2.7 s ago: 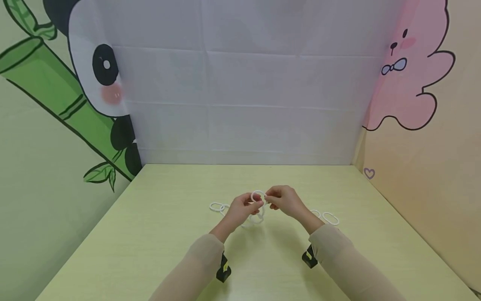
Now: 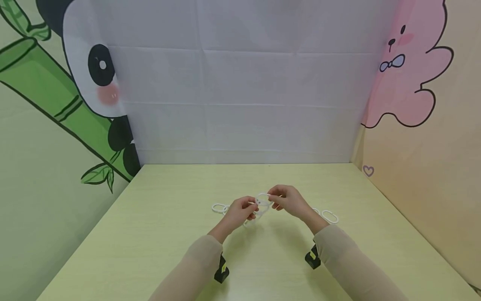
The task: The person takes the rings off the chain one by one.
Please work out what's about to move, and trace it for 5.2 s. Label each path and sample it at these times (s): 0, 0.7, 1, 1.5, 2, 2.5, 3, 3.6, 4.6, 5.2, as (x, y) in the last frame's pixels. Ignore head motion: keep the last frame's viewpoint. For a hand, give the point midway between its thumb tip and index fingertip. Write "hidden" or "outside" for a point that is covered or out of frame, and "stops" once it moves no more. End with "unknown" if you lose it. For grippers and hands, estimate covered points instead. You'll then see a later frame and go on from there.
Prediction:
white plastic ring: (264, 199) (264, 201) (264, 201) (264, 202) (265, 205) (265, 207) (266, 207) (266, 202) (288, 167) (297, 174)
right hand: (261, 197) (261, 198) (260, 197) (259, 198) (257, 200) (257, 203) (258, 203) (258, 197) (285, 163) (295, 172)

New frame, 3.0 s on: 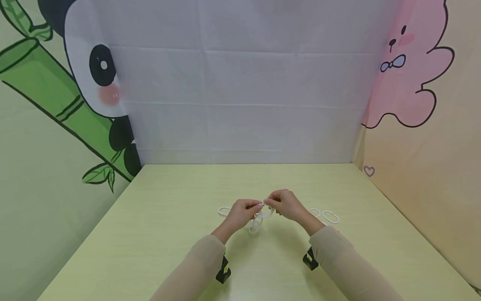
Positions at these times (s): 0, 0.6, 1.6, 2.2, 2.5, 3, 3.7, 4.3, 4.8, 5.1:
white plastic ring: (267, 207) (266, 202) (288, 167) (297, 175) (299, 182) (296, 195) (293, 208) (292, 212) stops
right hand: (259, 203) (258, 197) (286, 163) (295, 172) (296, 179) (294, 190) (290, 205) (289, 209) (290, 212) (290, 213)

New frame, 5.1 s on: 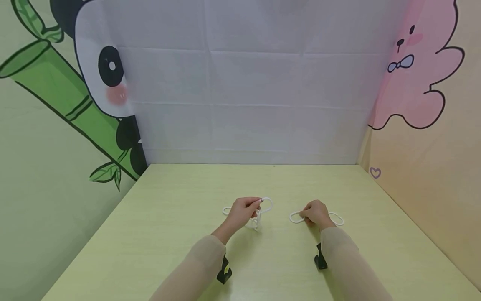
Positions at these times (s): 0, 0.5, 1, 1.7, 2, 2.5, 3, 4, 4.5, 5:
right hand: (294, 214) (296, 208) (305, 189) (302, 166) (296, 160) (282, 160) (265, 172) (255, 198) (259, 201) (260, 200)

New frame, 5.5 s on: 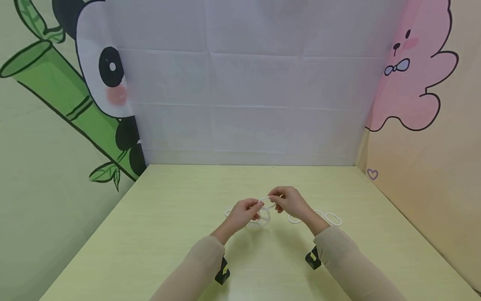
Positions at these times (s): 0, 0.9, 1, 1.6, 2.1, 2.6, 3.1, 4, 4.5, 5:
white plastic ring: (268, 202) (269, 202) (269, 202) (266, 206) (265, 206) (264, 208) (265, 209) (272, 209) (278, 207) (284, 207)
right hand: (262, 198) (263, 197) (263, 198) (261, 203) (259, 204) (259, 205) (259, 206) (266, 204) (272, 203) (278, 203)

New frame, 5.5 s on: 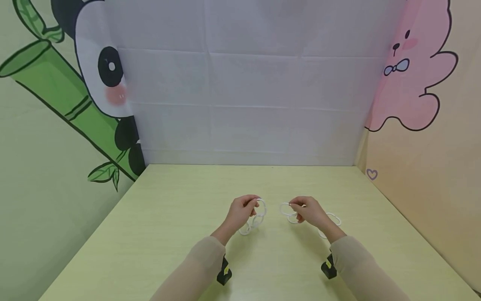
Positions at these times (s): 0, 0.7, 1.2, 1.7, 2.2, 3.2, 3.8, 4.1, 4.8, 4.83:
white plastic ring: (289, 209) (295, 213) (299, 219) (301, 224) (303, 227) (303, 231) stops
right hand: (283, 205) (290, 209) (293, 213) (296, 219) (299, 225) (301, 228) (301, 225) (300, 215) (295, 193) (295, 192)

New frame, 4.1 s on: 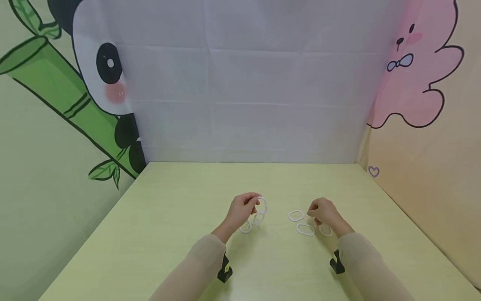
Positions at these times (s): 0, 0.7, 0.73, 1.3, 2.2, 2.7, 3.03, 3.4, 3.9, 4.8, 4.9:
chain of white plastic rings: (256, 217) (256, 215) (257, 215) (257, 215) (257, 222) (255, 222) (262, 220) (266, 219) stops
left hand: (253, 197) (253, 196) (253, 196) (255, 195) (256, 202) (254, 202) (260, 200) (264, 199) (265, 202) stops
right hand: (301, 213) (297, 191) (296, 190) (286, 182) (268, 192) (257, 198) (259, 200) (264, 201) (266, 201) (270, 193) (271, 192)

